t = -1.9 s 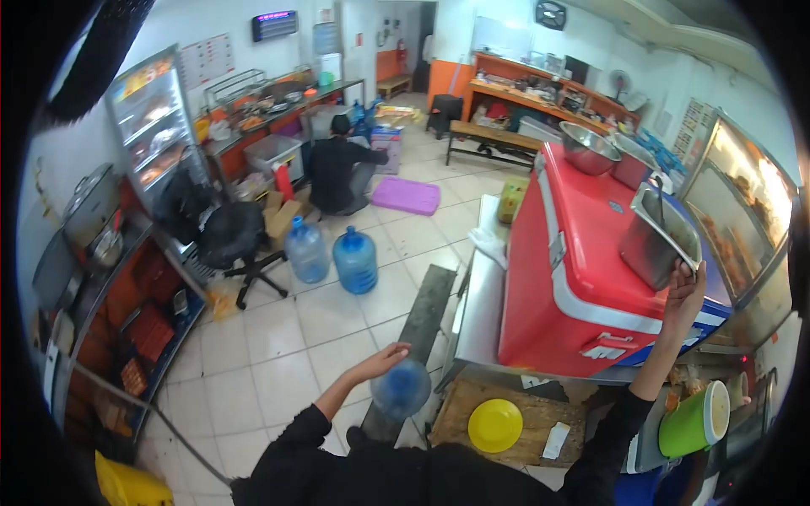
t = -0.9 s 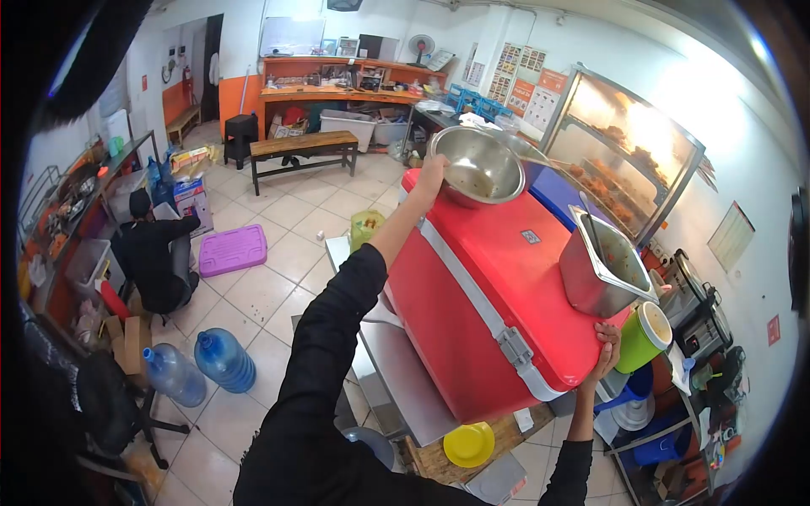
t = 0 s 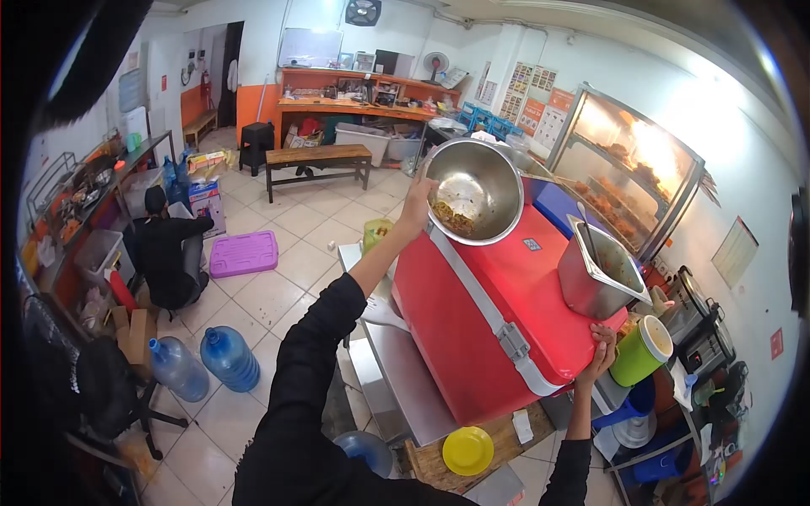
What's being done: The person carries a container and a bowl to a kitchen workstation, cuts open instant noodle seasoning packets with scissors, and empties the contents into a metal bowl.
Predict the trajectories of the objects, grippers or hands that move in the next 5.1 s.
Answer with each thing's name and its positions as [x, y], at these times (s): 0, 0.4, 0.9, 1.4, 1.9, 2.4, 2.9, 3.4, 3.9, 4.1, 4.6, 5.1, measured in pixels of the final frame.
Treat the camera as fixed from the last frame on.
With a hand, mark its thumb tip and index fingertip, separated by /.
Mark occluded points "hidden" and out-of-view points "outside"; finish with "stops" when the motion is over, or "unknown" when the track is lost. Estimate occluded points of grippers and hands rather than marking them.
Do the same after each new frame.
small round steel bowl: [472, 191] [501, 208] [533, 220] [533, 220] [533, 220] [533, 220] [533, 220] hidden hidden hidden hidden hidden
square steel container with food scraps: [524, 171] [524, 171] [524, 171] [511, 166] [402, 130] [335, 349] outside outside hidden hidden hidden hidden
left hand: [432, 184]/[436, 158] [467, 178]/[476, 182] [503, 167]/[501, 178] [495, 156]/[497, 159] [351, 161]/[357, 156] [267, 405]/[271, 395] outside outside unknown
right hand: [604, 342]/[593, 339] [604, 342]/[594, 338] [604, 343]/[594, 341] [603, 344]/[593, 340] [603, 343]/[593, 339] [601, 337]/[593, 327] [596, 331]/[591, 321] [581, 314]/[579, 302] [584, 382]/[585, 359] [502, 438]/[499, 422] outside unknown

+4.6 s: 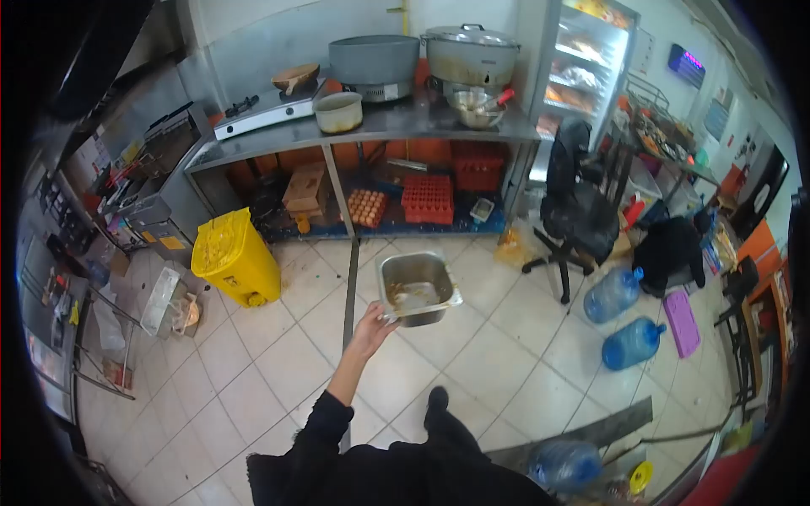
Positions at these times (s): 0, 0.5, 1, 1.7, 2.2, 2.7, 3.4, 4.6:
square steel container with food scraps: [418, 286] [380, 184] [405, 119] [419, 109] [419, 109] [419, 109] hidden hidden
large steel mixing bowl: [477, 109] [477, 109] [477, 109] [475, 107] [401, 132] [255, 207] [162, 298] [126, 289]
red-handled metal tongs: [494, 101] [494, 101] [494, 101] [494, 101] [417, 123] [280, 209] [190, 285] [137, 282]
left hand: [381, 309]/[381, 307] [357, 202]/[357, 201] [387, 125]/[388, 125] [399, 122]/[402, 126] [370, 141]/[363, 139] [237, 222]/[220, 214] [157, 323]/[149, 329] [115, 310]/[112, 308]
right hand: [536, 481]/[537, 484] [491, 229]/[491, 227] [497, 134]/[495, 139] [500, 120]/[499, 120] [446, 137]/[444, 136] [294, 168]/[282, 151] [201, 259]/[193, 262] [142, 268]/[141, 267]

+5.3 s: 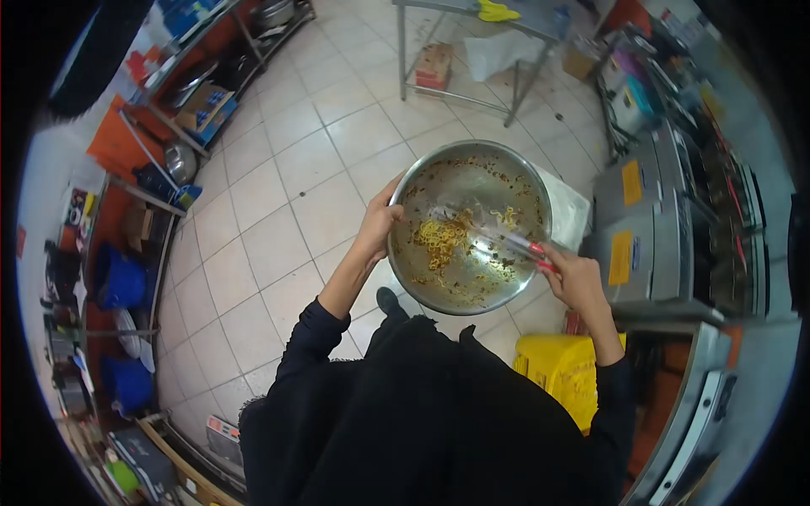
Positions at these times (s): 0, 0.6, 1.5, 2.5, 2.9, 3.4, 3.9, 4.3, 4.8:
large steel mixing bowl: [468, 228] [334, 66] outside outside outside outside outside outside outside
red-handled metal tongs: [500, 238] [339, 54] outside outside outside outside outside outside outside
left hand: [403, 219]/[412, 173] [292, 59]/[294, 51] outside outside outside outside outside outside outside
right hand: [545, 269]/[545, 245] [392, 72]/[386, 57] outside outside outside outside outside outside outside

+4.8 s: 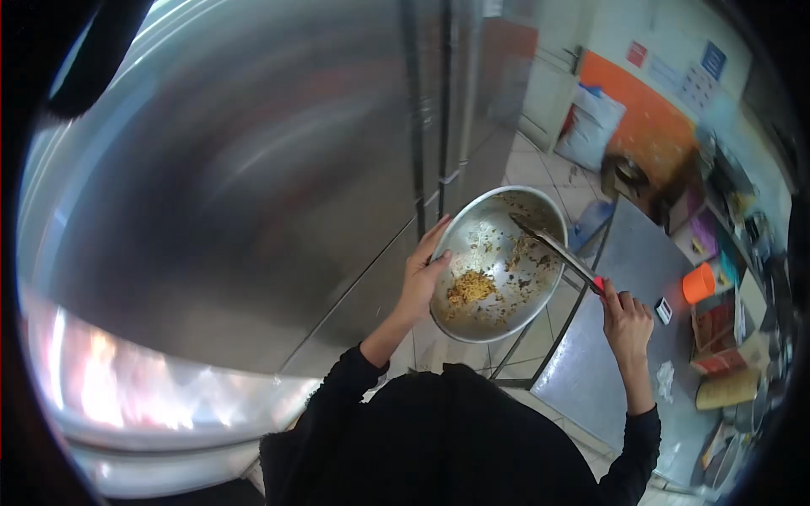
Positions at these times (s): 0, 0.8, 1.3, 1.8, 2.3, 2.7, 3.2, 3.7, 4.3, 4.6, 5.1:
large steel mixing bowl: [497, 263] [591, 145] [615, 113] [642, 115] [662, 117] [675, 134] [699, 169] [703, 188] [704, 208] stops
red-handled metal tongs: [559, 252] [627, 186] [638, 161] [644, 156] [647, 143] [657, 163] [682, 194] [687, 215] [684, 221] [686, 227] [685, 234]
left hand: [451, 254]/[453, 223] [564, 132]/[561, 120] [597, 105]/[596, 98] unknown
right hand: [607, 300]/[608, 280] [649, 221]/[653, 207] [651, 183]/[654, 175] [653, 175]/[657, 171] [654, 156]/[658, 157] [662, 174]/[666, 177] [683, 205]/[685, 208] [688, 229]/[690, 231] [683, 232]/[684, 236] [682, 236]/[685, 239] [681, 242]/[683, 246]

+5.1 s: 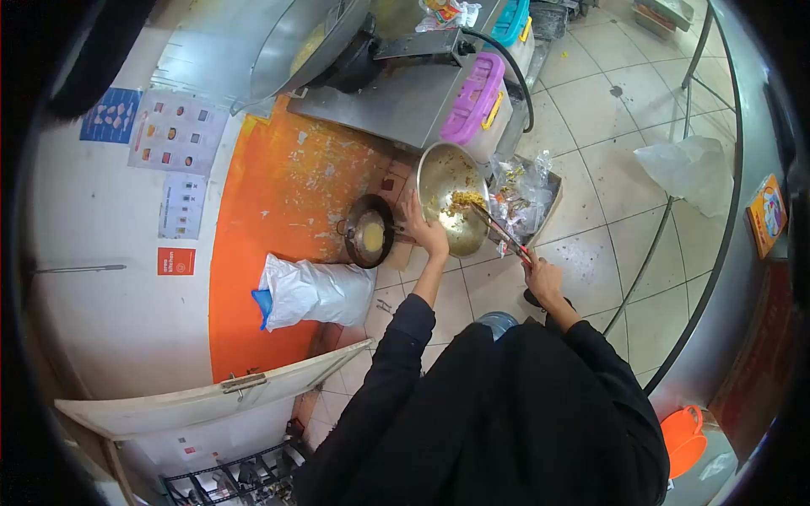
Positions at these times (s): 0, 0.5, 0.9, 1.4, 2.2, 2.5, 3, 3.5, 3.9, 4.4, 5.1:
large steel mixing bowl: [452, 200] [461, 192] [462, 185] [464, 191] [470, 192] [468, 193] [460, 196] [443, 216] [435, 228] [464, 217] outside
red-handled metal tongs: [500, 231] [491, 223] [501, 213] [496, 226] [487, 216] [498, 218] [489, 228] [497, 233] [499, 224] [539, 202] outside
left hand: [427, 218]/[416, 188] [435, 214]/[426, 182] [433, 201]/[423, 173] [442, 204]/[437, 174] [448, 206]/[442, 176] [446, 208]/[436, 180] [435, 209]/[426, 183] [419, 232]/[405, 209] [405, 246]/[390, 227] [432, 237]/[419, 217] outside
right hand: [525, 266]/[530, 250] [510, 255]/[516, 242] [520, 252]/[528, 237] [518, 253]/[523, 240] [509, 248]/[515, 233] [517, 256]/[525, 241] [516, 255]/[520, 243] [518, 266]/[520, 249] [516, 265]/[520, 248] [557, 235]/[566, 219] outside

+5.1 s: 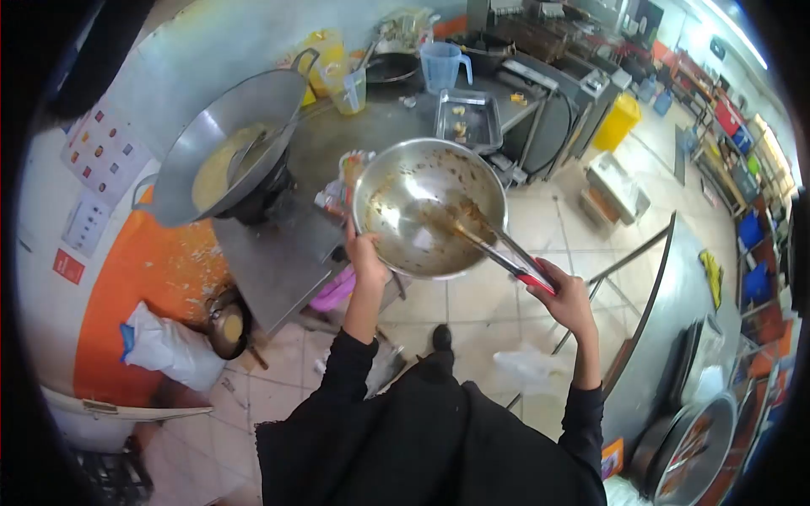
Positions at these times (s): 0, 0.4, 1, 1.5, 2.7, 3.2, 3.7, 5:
large steel mixing bowl: [429, 209] [388, 122] [378, 113] stops
red-handled metal tongs: [500, 249] [512, 134] [479, 125] [495, 127] stops
white and orange instant noodle packet: [347, 177] [347, 177] [347, 177] [349, 202] [476, 106] [483, 66] [493, 70] [521, 82]
left hand: [379, 236]/[361, 204] [357, 130]/[347, 126] [378, 139]/[353, 129] [354, 194]/[343, 190] [484, 122]/[478, 120] [499, 76]/[489, 75] [508, 76]/[497, 75] [511, 104]/[495, 87]
right hand: [531, 288]/[540, 261] [544, 157]/[550, 143] [513, 118]/[506, 101] [562, 137]/[562, 131] [537, 124]/[535, 127] [605, 93]/[605, 96] [600, 88]/[599, 91] [521, 80]/[516, 82]

